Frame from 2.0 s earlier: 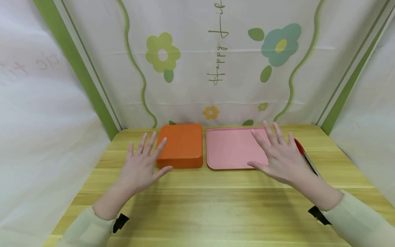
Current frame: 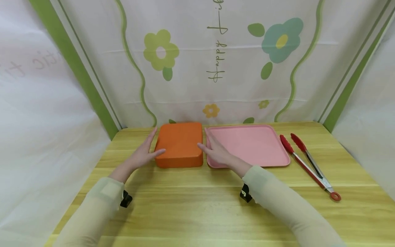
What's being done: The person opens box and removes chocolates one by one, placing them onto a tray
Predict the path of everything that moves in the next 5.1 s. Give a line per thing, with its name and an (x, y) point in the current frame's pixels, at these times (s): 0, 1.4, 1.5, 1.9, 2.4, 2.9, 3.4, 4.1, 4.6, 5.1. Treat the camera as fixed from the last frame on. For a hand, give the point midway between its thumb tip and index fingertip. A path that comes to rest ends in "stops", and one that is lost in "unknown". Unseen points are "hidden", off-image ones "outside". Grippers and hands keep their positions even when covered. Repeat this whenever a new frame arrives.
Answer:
left hand: (160, 139) (163, 149) (163, 149) unknown
right hand: (202, 135) (197, 144) (196, 144) (198, 144) (198, 143) (197, 141) stops

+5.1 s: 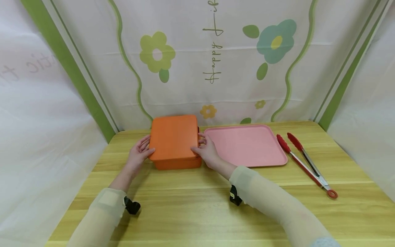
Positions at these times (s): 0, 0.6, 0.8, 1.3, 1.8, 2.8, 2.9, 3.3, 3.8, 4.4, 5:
orange square box lid: (174, 137) (175, 138) (175, 141) (177, 148) (177, 161) (178, 189) (178, 190) (177, 196) stops
left hand: (150, 142) (151, 143) (150, 145) (151, 148) (151, 160) (151, 185) (151, 187) (153, 191) (153, 192) (153, 191) (147, 186)
right hand: (194, 140) (197, 138) (197, 138) (200, 140) (200, 151) (202, 178) (202, 180) (202, 184) (201, 185) (200, 186) (207, 179)

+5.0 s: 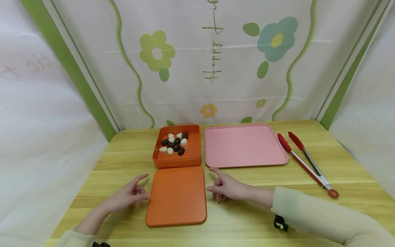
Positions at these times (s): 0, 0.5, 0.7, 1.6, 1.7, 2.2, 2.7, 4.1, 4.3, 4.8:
red and steel tongs: (307, 164) (307, 164) (307, 164) (307, 164) (307, 164) (307, 164) (307, 164) (313, 155) (310, 149) (293, 143)
left hand: (147, 185) (145, 159) (148, 152) (156, 151) stops
right hand: (207, 178) (220, 175) (225, 173) (266, 164) (269, 162) (294, 155) (308, 157) (311, 151) (309, 147) (288, 142)

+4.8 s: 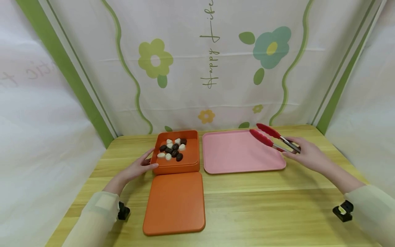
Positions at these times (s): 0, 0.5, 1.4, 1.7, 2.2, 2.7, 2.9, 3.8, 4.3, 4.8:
red and steel tongs: (289, 147) (274, 147) (245, 137) (235, 132) (218, 133) (206, 139) (204, 140) (201, 142) (201, 142) (206, 136)
right hand: (285, 146) (267, 147) (241, 140) (231, 135) (214, 136) (203, 143) (201, 144) (199, 147) (199, 147) (202, 140)

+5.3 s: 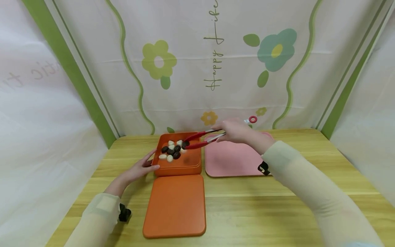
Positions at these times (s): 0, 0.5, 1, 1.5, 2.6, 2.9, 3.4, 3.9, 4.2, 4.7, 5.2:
red and steel tongs: (218, 133) (233, 128) (245, 129) (250, 132) (241, 135) (242, 134) (242, 129) (232, 130) (222, 135) (213, 141) (203, 145)
dark oval chocolate: (185, 145) (196, 137) (210, 137) (215, 139) (214, 141) stops
right hand: (214, 137) (229, 132) (241, 133) (246, 135) (238, 137) (239, 136) (237, 131) (227, 134) (218, 138) (209, 145) (202, 149)

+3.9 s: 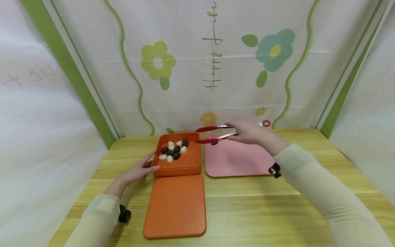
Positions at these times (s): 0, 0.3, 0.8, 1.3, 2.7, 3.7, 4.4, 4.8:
red and steel tongs: (231, 130) (222, 135) (212, 141) (203, 145) (202, 147) (214, 141) (236, 131) (250, 132)
dark oval chocolate: (177, 156) (177, 156) (177, 156) (177, 156) (176, 156) (182, 146) (197, 132) (210, 132)
right hand: (226, 134) (218, 138) (208, 146) (201, 149) (199, 151) (209, 146) (231, 134) (245, 134)

